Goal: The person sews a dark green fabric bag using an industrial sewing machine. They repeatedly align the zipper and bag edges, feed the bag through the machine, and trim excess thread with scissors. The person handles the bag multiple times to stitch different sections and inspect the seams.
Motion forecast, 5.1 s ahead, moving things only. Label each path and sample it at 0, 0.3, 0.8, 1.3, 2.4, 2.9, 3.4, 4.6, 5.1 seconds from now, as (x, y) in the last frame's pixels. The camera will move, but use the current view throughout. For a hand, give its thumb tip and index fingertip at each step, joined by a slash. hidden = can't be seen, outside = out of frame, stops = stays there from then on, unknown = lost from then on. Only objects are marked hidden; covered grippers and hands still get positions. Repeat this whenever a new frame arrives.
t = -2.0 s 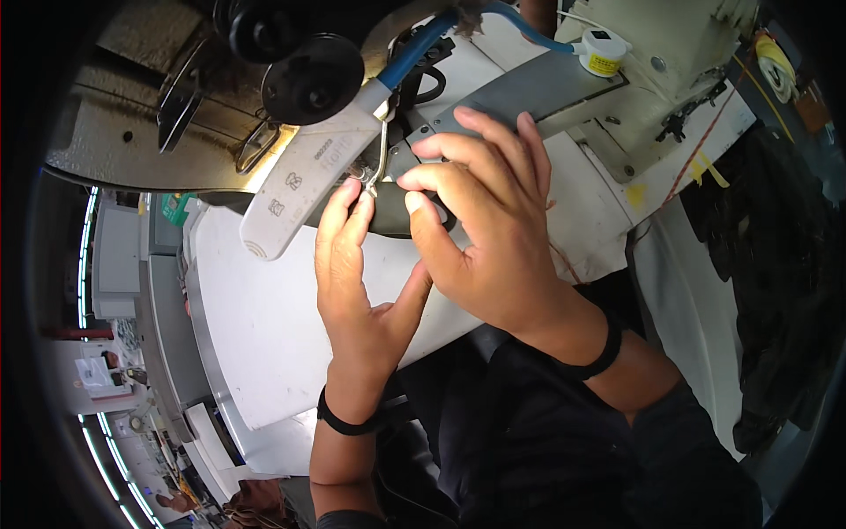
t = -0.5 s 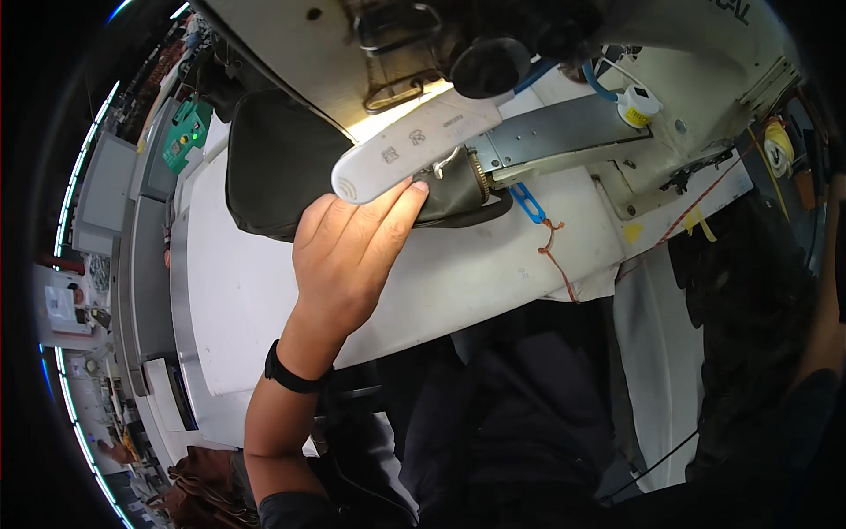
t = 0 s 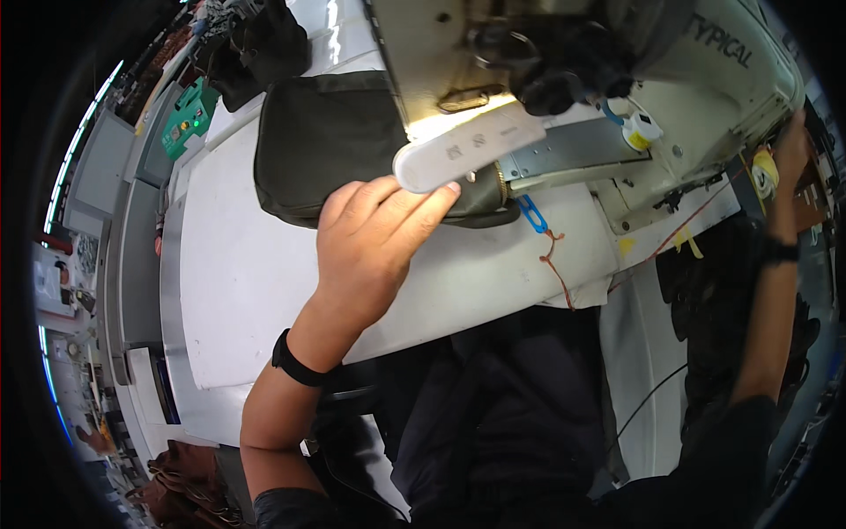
dark green fabric bag: (337, 145) (311, 165) (319, 154) (321, 149) (348, 141) (340, 147) (445, 199) (431, 179) (424, 181)
sewing machine handwheel: (791, 90) hidden hidden hidden hidden (761, 76) (797, 93) hidden hidden
left hand: (416, 214)/(447, 191) (401, 220)/(433, 200) (406, 215)/(439, 192) (409, 212)/(442, 192) (418, 226)/(461, 191) (449, 265)/(436, 199) (478, 219)/(433, 139) (412, 197)/(427, 180) (420, 222)/(436, 203)

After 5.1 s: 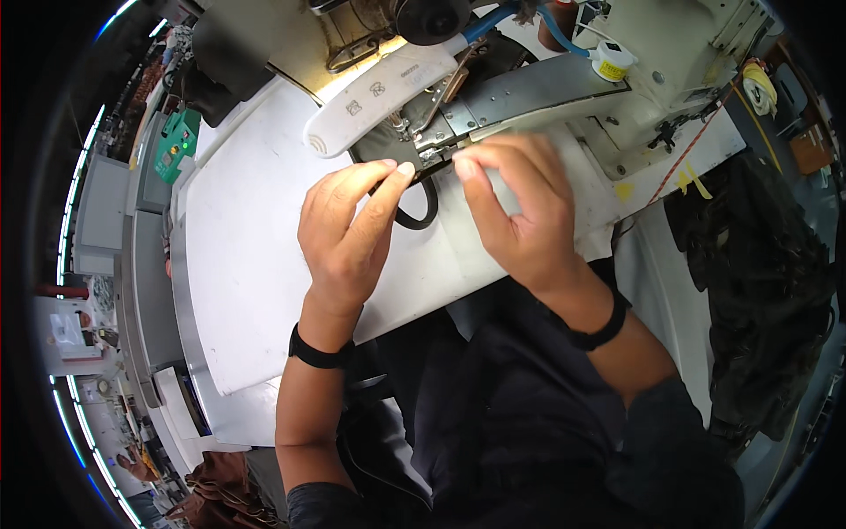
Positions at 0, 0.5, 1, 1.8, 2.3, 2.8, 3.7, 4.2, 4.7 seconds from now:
dark green fabric bag: (390, 145) (393, 148) (396, 144) (397, 138) (401, 135) (391, 150) (400, 158) (394, 139) (411, 158)
left hand: (395, 189)/(404, 165) (398, 189)/(405, 165) (396, 180)/(404, 164) (398, 163)/(393, 144) (396, 171)/(397, 151) (394, 187)/(402, 167) (402, 195)/(411, 173) (388, 180)/(396, 158) (394, 179)/(404, 164)
right hand: (460, 165)/(462, 154) (420, 180)/(410, 170) (421, 174)/(412, 176) (418, 173)/(424, 187) (416, 177)/(427, 190) (419, 179)/(418, 188) (439, 173)/(424, 185) (418, 158)/(418, 181) (425, 162)/(420, 176)

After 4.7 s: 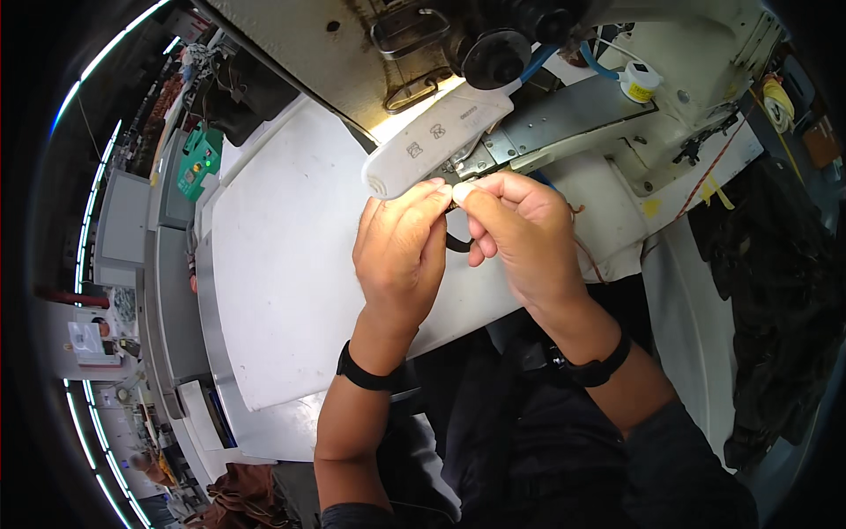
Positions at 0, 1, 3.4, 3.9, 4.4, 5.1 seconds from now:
dark green fabric bag: (449, 185) (447, 191) (428, 188) (346, 110) (368, 72) (329, 157)
left hand: (432, 205)/(444, 192) (423, 183)/(432, 173) (406, 182)/(424, 167) (417, 201)/(433, 176) (441, 186)/(451, 162) (403, 224)/(429, 181)
right hand: (464, 190)/(459, 203) (476, 234)/(466, 234) unknown

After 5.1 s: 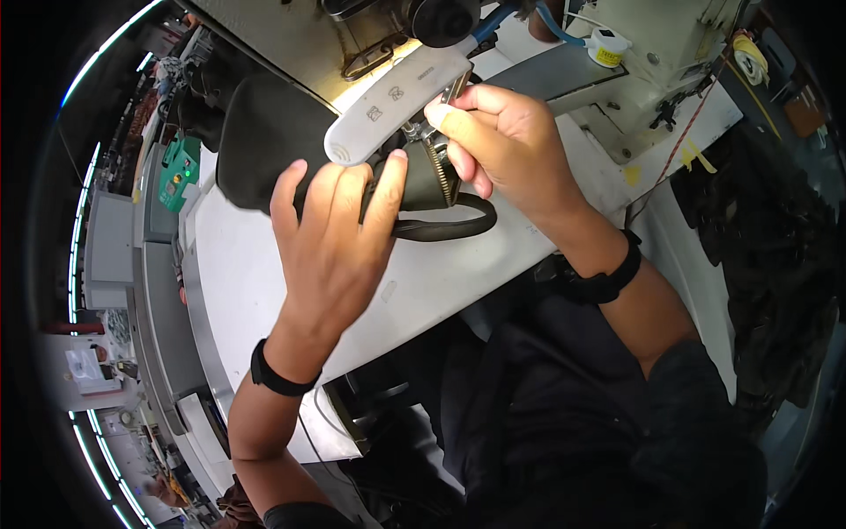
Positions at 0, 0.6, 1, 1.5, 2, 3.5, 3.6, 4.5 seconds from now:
dark green fabric bag: (297, 145) (322, 184) (407, 316) (420, 311) (415, 302) (404, 312) (401, 305) (402, 258)
left hand: (377, 206)/(398, 159) (244, 240)/(248, 211) (275, 240)/(283, 221) (396, 160)/(402, 157) (397, 146)/(400, 135) (477, 338)/(485, 318) (470, 328)/(478, 313) (483, 329)/(506, 296)
right hand: (440, 109)/(433, 129) (441, 174)/(434, 199) (430, 190)/(416, 217) (449, 203)/(436, 207) (461, 213)/(452, 225) (512, 289)/(512, 305) (512, 289)/(510, 306) (494, 302)/(492, 323)

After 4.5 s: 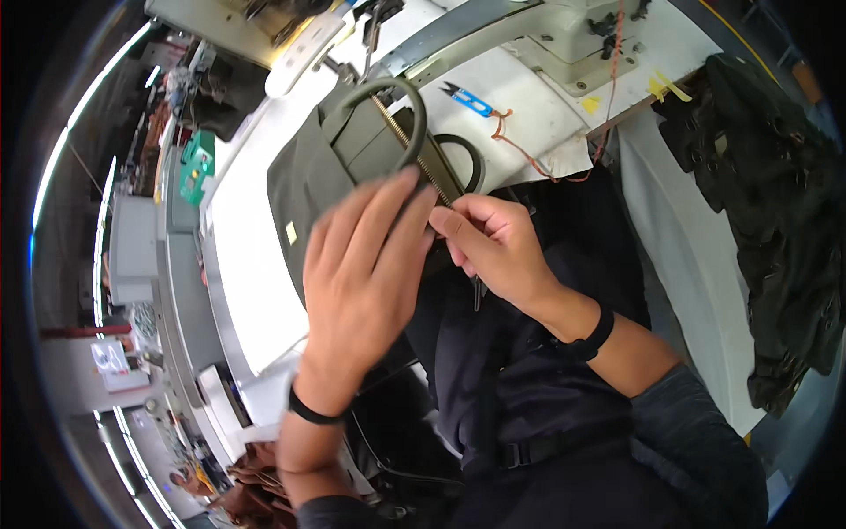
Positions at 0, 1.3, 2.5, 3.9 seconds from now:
dark green fabric bag: (350, 179) (349, 159) (328, 153) (300, 140)
left hand: (418, 235)/(429, 195) (432, 226)/(378, 166) (407, 169)/(375, 120) (384, 140)/(358, 101)
right hand: (434, 215)/(441, 241) (429, 205)/(450, 247) (414, 156)/(425, 194) (391, 91)/(395, 124)

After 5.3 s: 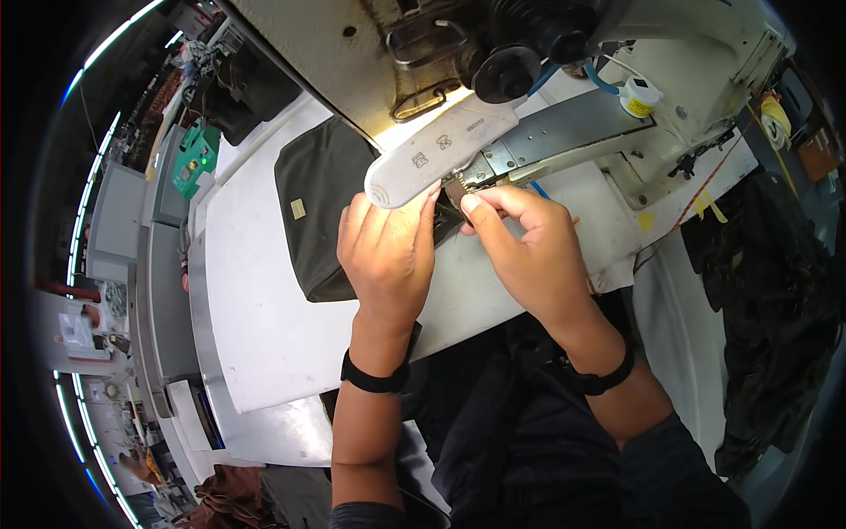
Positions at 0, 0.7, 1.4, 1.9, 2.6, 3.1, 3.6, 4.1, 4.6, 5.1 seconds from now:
dark green fabric bag: (337, 205) (340, 201) (397, 323) (435, 320) (459, 330) (454, 321) (464, 315) (473, 304) (472, 297) (468, 295)
left hand: (424, 199)/(428, 184) (415, 212)/(408, 186) (406, 217)/(404, 185) (435, 196)/(443, 203) (419, 195)/(428, 204) (408, 181)/(415, 184) (441, 197)/(427, 199) (457, 203)/(447, 166) (442, 197)/(443, 167) (439, 199)/(436, 160)
right hand: (471, 207)/(469, 206) (466, 213)/(472, 188) (486, 171)/(471, 177) (517, 176)/(514, 166) (480, 237)/(449, 224) (480, 217)/(466, 224) (493, 195)/(498, 141) (496, 175)/(499, 160) (491, 167)/(492, 164) (486, 165)/(491, 154)

